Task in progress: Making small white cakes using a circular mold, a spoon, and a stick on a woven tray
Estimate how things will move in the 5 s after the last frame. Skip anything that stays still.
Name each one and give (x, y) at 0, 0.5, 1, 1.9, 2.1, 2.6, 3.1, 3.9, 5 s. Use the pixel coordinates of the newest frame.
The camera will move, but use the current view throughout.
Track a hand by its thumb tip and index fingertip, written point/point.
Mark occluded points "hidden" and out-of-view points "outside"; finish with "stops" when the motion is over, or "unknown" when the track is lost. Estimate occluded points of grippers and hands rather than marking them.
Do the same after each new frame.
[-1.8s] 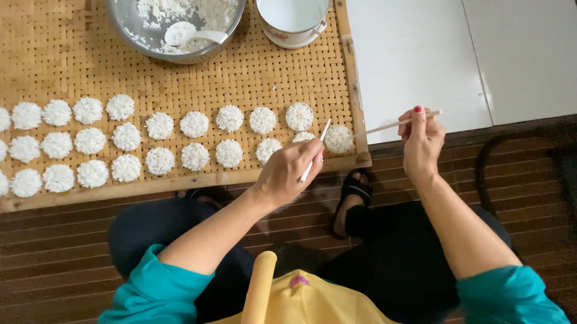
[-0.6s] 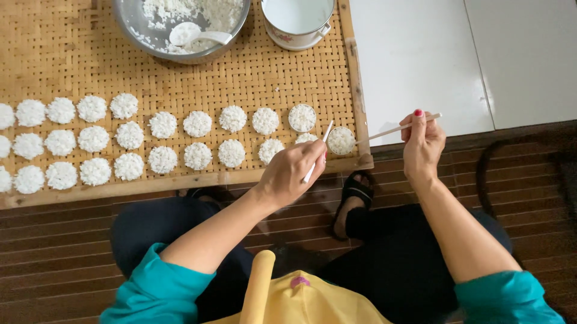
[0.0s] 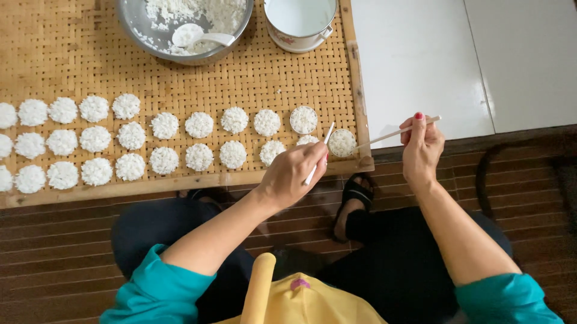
white chopstick: (398, 132) (401, 130) (404, 125) (384, 125) (380, 129) (392, 125) stops
right hand: (421, 112)/(400, 129) (426, 112)/(406, 125) (435, 108)/(413, 120) (415, 109)/(395, 121) (407, 111)/(388, 125) (422, 106)/(402, 120) (424, 105)/(404, 120) (417, 103)/(400, 120) (421, 106)/(403, 121)

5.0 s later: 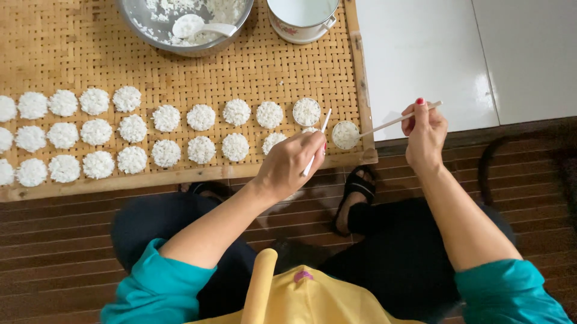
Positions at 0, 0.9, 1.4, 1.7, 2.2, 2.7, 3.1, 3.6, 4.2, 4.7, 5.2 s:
right hand: (423, 100)/(405, 115) (422, 101)/(404, 115) (432, 97)/(412, 107) (433, 94)/(412, 105) (423, 96)/(403, 107) (437, 96)/(416, 108) (436, 95)/(415, 107) (436, 96)/(416, 110) (435, 95)/(415, 108) (439, 92)/(418, 107) (427, 92)/(408, 108)

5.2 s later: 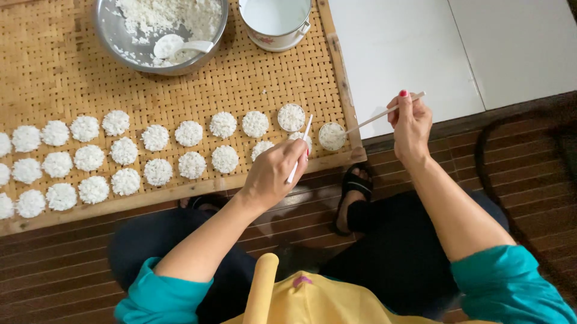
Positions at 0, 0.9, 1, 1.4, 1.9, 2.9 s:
white chopstick: (300, 148) (255, 120) (265, 123) (235, 105) (206, 96) (171, 98)
white chopstick: (383, 114) (367, 96) (345, 101) (281, 92) (229, 101) (178, 107)
left hand: (305, 153)/(304, 152) (262, 119)/(272, 114) (275, 123)/(282, 115) (240, 104)/(253, 105) (205, 93)/(227, 94) (166, 98)/(192, 101)
right hand: (406, 90)/(389, 107) (411, 89)/(392, 90) (388, 100)/(370, 96) (331, 93)/(316, 93) (298, 94)/(288, 86) (299, 136)/(285, 111)

